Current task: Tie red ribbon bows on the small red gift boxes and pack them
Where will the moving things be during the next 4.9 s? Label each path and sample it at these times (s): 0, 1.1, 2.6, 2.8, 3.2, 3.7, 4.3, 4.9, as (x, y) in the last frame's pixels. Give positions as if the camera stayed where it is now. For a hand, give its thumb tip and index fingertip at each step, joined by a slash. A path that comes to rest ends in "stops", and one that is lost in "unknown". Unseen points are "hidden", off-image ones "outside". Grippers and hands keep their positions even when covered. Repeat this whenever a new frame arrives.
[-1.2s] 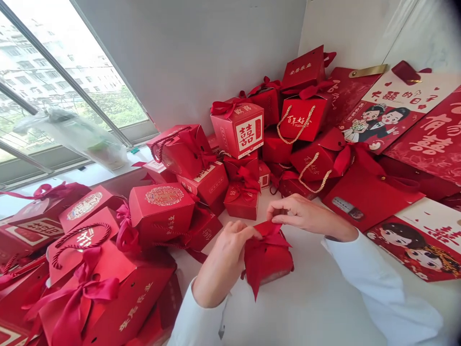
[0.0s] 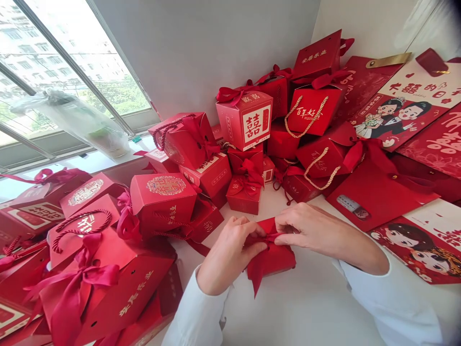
small red gift box with ribbon bow: (272, 249) (272, 256) (269, 257) (269, 258) (269, 258) (269, 259) (269, 262) (268, 257)
left hand: (263, 241)/(266, 243) (251, 266)/(249, 251) (258, 230)/(254, 233) (259, 228)/(256, 230) stops
right hand: (276, 239)/(291, 244) (280, 246)/(296, 258) (295, 260)/(308, 270) (288, 256)/(300, 272) (292, 257)/(305, 272) (289, 260)/(302, 278) (309, 282)/(315, 294) (258, 287)/(247, 292)

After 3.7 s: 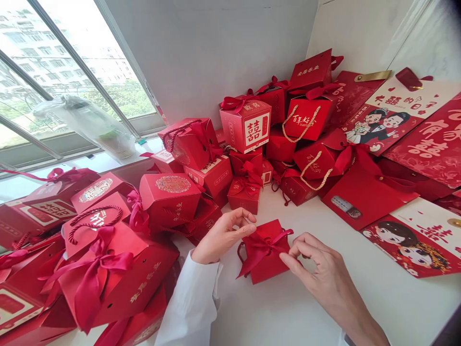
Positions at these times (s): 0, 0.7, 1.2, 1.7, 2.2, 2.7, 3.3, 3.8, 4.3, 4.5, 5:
small red gift box with ribbon bow: (267, 251) (268, 253) (267, 248) (268, 253) (268, 254) (268, 256) (268, 258) (268, 258) (273, 262) stops
left hand: (260, 225)/(255, 225) (260, 222)/(257, 227) (260, 225)/(258, 228) (261, 223)/(259, 227) (259, 224)/(256, 231) (261, 227)/(258, 230) (263, 228)/(260, 230) (261, 227)/(257, 230) (277, 241)/(271, 244) (277, 248)/(270, 252) (270, 262)/(271, 252)
right hand: (286, 252)/(298, 268) (304, 271)/(309, 282) (258, 274)/(248, 279) (281, 298)/(268, 308) (289, 291)/(283, 297) (290, 261)/(297, 275) (290, 272)/(289, 261) (292, 278)/(292, 268) (300, 242)/(298, 246) (289, 245)/(289, 244) (290, 238)/(290, 229)

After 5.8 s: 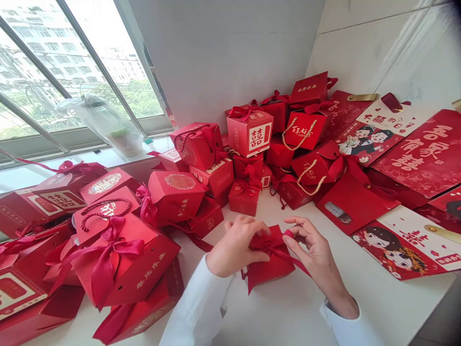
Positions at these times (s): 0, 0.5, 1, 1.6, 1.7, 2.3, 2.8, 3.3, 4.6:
small red gift box with ribbon bow: (270, 258) (266, 254) (267, 255) (264, 250) stops
left hand: (268, 256)/(267, 241) (250, 253)/(244, 250) (255, 242)/(244, 249) (253, 225)/(238, 235) (254, 225)/(238, 235) (258, 226)/(246, 238) (261, 253)/(253, 243) (251, 235)/(258, 235) (255, 227)/(243, 236)
right hand: (285, 235)/(285, 224) (284, 238)/(284, 227) (286, 241)/(286, 230) (258, 283)/(250, 266) (255, 277)/(244, 271) (265, 289)/(259, 300) (265, 291)/(258, 300) stops

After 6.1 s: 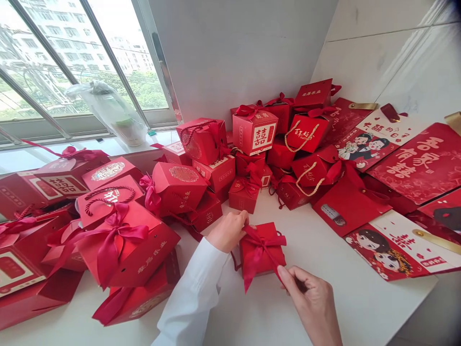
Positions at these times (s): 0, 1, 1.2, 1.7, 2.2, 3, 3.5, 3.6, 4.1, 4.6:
left hand: (245, 227)/(246, 227) (244, 230)/(250, 224) (245, 229)/(248, 225) (249, 222)/(248, 228) (255, 216)/(247, 226) (252, 217)/(245, 229) (255, 212)/(246, 229) (256, 212)/(247, 228) (250, 227)/(249, 229) (252, 217)/(247, 230)
right hand: (278, 270)/(291, 297) (277, 250)/(279, 263) (274, 242)/(279, 261) (274, 248)/(287, 268) (275, 249)/(287, 269) (272, 250)/(286, 269) (272, 250)/(286, 271) stops

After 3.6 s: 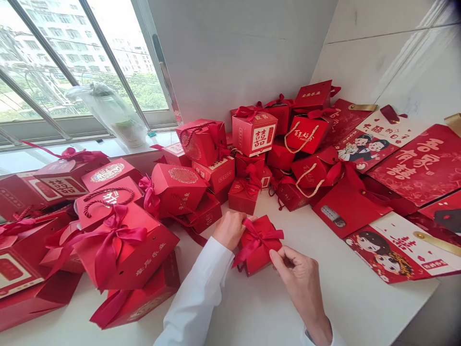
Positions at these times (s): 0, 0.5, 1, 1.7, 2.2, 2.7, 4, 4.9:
left hand: (255, 213)/(246, 230) (250, 229)/(248, 230) (252, 218)/(246, 231) (256, 219)/(250, 228) (254, 218)/(249, 231) (255, 216)/(250, 229) (258, 222)/(252, 229) (257, 216)/(248, 233)
right hand: (272, 252)/(284, 273) (271, 254)/(285, 274) (271, 254)/(287, 275) (290, 252)/(295, 275) (285, 248)/(284, 251) (285, 248)/(285, 255) (283, 232)/(281, 235) (286, 235)/(281, 239)

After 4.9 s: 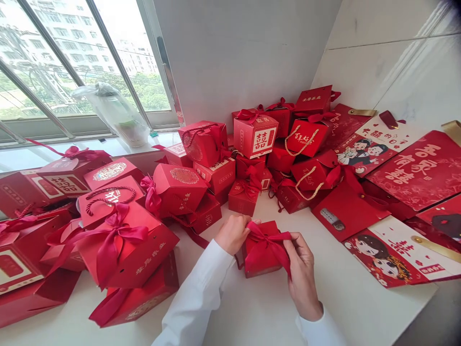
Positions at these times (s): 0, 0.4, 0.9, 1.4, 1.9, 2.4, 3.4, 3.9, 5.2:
small red gift box with ribbon bow: (264, 248) (263, 249) (265, 251) (265, 251) (267, 253) (268, 246) (269, 246) (270, 247) (274, 249)
left hand: (257, 218)/(247, 234) (258, 219)/(249, 234) (261, 224)/(255, 227) (258, 223)/(255, 230) (258, 231)/(256, 229) (251, 225)/(245, 226) (248, 254)/(243, 267) (246, 255)/(242, 269) (252, 247)/(253, 238)
right hand: (285, 237)/(280, 241) (282, 240)/(281, 241) (305, 237)/(298, 240) (287, 242)/(286, 232) (265, 274)/(283, 224) (260, 263)/(291, 214) (291, 235)/(282, 222) (293, 235)/(288, 225) (321, 238)/(312, 238)

